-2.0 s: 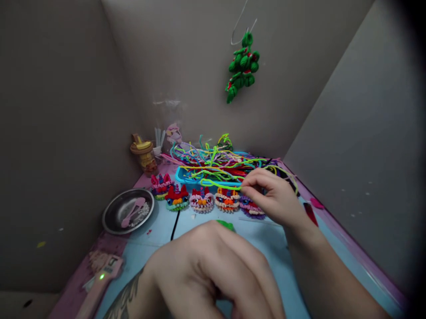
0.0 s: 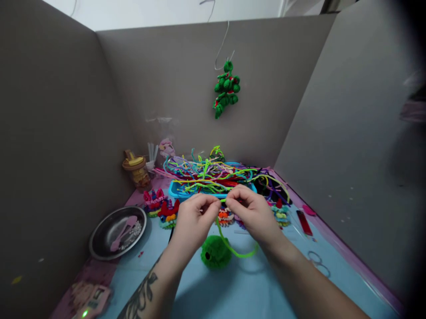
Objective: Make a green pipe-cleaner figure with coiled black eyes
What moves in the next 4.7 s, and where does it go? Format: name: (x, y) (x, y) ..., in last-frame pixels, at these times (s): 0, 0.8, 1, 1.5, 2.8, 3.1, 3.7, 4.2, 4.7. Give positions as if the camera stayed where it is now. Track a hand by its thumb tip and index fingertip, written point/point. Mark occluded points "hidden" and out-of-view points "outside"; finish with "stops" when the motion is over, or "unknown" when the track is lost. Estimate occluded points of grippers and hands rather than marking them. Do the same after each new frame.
lime-green pipe cleaner with coiled black eye: (220, 229) (221, 224) (216, 230) (217, 236) (225, 225) (227, 212) (227, 218) (218, 222) (226, 225)
right hand: (227, 198)/(230, 207) (222, 199)/(220, 199) (227, 201)/(226, 203) (226, 206)/(227, 214) (229, 197)/(233, 204) (228, 198)/(232, 205) (225, 200)/(230, 208) (228, 197)/(230, 203) (229, 197)/(230, 204)

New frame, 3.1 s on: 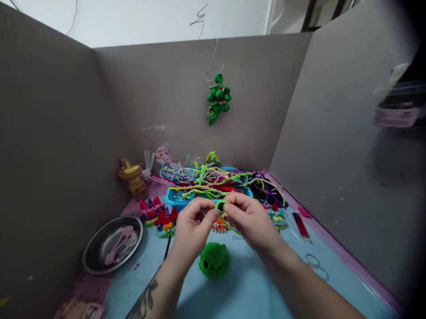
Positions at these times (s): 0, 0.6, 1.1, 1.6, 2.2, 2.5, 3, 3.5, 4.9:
lime-green pipe cleaner with coiled black eye: (222, 219) (222, 224) (213, 229) (221, 232) (214, 233) (219, 232) (217, 234) (213, 215) (222, 210)
left hand: (218, 211)/(217, 212) (218, 209)/(214, 216) (215, 207)/(214, 212) (217, 209)/(215, 211) (214, 210)/(216, 212) (216, 209)/(217, 211) (213, 208)/(214, 213) (209, 210)/(210, 219) (221, 213)/(219, 225)
right hand: (222, 204)/(227, 212) (219, 207)/(225, 215) (222, 203)/(225, 209) (223, 204)/(225, 210) (224, 204)/(224, 213) (222, 204)/(224, 212) (217, 208)/(218, 211) (218, 211)/(215, 209) (223, 208)/(227, 216)

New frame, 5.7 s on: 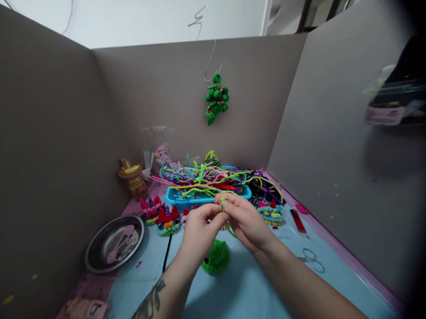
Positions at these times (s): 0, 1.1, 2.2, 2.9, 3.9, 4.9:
left hand: (226, 213)/(226, 219) (212, 203)/(211, 214) (214, 207)/(212, 218) (216, 212)/(215, 222) (216, 215)/(218, 223) (219, 213)/(219, 215)
right hand: (221, 201)/(219, 204) (218, 209)/(214, 200) (220, 206)/(217, 207) (222, 206)/(218, 210) (220, 205)/(221, 212) (223, 207)/(226, 216)

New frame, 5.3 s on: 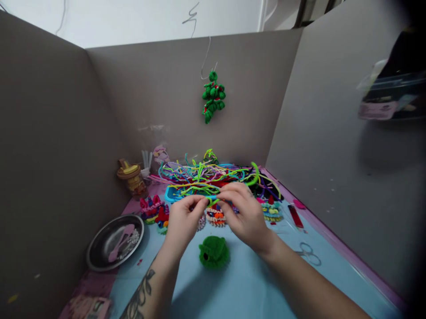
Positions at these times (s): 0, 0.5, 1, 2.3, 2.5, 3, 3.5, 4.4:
lime-green pipe cleaner with coiled black eye: (215, 201) (225, 192) (223, 185) (217, 187) (217, 188) (218, 189) (220, 188) (215, 189)
left hand: (208, 200)/(209, 204) (209, 198)/(210, 203) (212, 200)/(212, 205) (212, 204)/(213, 204) (214, 207)/(213, 213) (215, 207)/(215, 207) (214, 206)/(214, 203) (214, 208)/(211, 205)
right hand: (222, 203)/(217, 204) (215, 200)/(216, 201) (214, 199)/(221, 207) (214, 206)/(223, 211) (215, 208)/(224, 212) (216, 206)/(225, 211) (215, 205)/(223, 209) (214, 206)/(221, 212)

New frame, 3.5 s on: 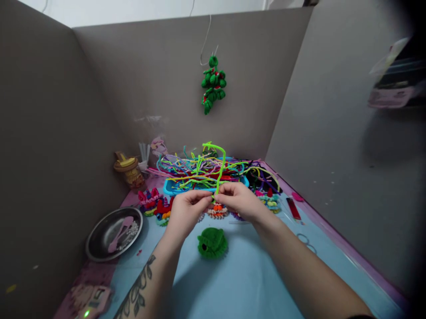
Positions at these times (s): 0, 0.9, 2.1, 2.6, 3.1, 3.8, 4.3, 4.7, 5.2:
lime-green pipe cleaner with coiled black eye: (219, 180) (213, 181) (223, 259) (225, 243) (222, 241) (231, 254) (238, 226) (212, 206) (209, 208)
small metal scissors: (305, 243) (305, 243) (305, 243) (305, 243) (305, 243) (305, 243) (305, 243) (305, 243) (296, 246)
left hand: (213, 198)/(213, 195) (213, 200)/(209, 197) (219, 283)/(219, 291) (202, 271)/(205, 271) (191, 275)/(195, 275) (227, 282)/(227, 274) (238, 243)/(233, 240) (214, 221)/(210, 217) (209, 221)/(206, 217)
right hand: (213, 197)/(221, 201) (212, 198)/(220, 204) (219, 277)/(230, 287) (219, 257)/(229, 268) (215, 255)/(224, 265) (229, 276)/(241, 286) (284, 253)/(278, 251) (311, 243)/(302, 244) (311, 246)/(303, 249)

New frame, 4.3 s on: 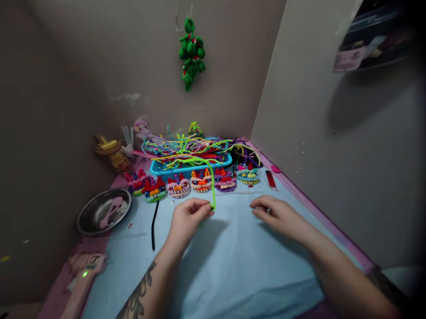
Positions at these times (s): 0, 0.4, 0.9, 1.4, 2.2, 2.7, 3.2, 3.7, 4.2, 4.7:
lime-green pipe cleaner with coiled black eye: (214, 193) (193, 180) (189, 182) (190, 181) (199, 187) (200, 188) (201, 190) (202, 190) (201, 196) (204, 194)
small metal scissors: (271, 207) (271, 207) (267, 209) (245, 218) (222, 217) (223, 218) (224, 220) (224, 219) (222, 218) (225, 225)
left hand: (213, 206)/(209, 205) (193, 191)/(190, 189) (189, 191)/(188, 190) (190, 193)/(190, 191) (198, 197)/(197, 198) (199, 198)/(198, 199) (202, 201)/(200, 201) (200, 200)/(199, 200) (200, 200)/(199, 199) (202, 201)/(202, 201)
right hand: (253, 212)/(249, 212) (279, 205)/(272, 206) (278, 207)/(272, 210) (245, 229)/(245, 227) (221, 234)/(231, 231) (224, 234)/(234, 232) (226, 236)/(236, 235) (231, 232)/(236, 233) (231, 229)/(233, 234) (230, 243)/(230, 240)

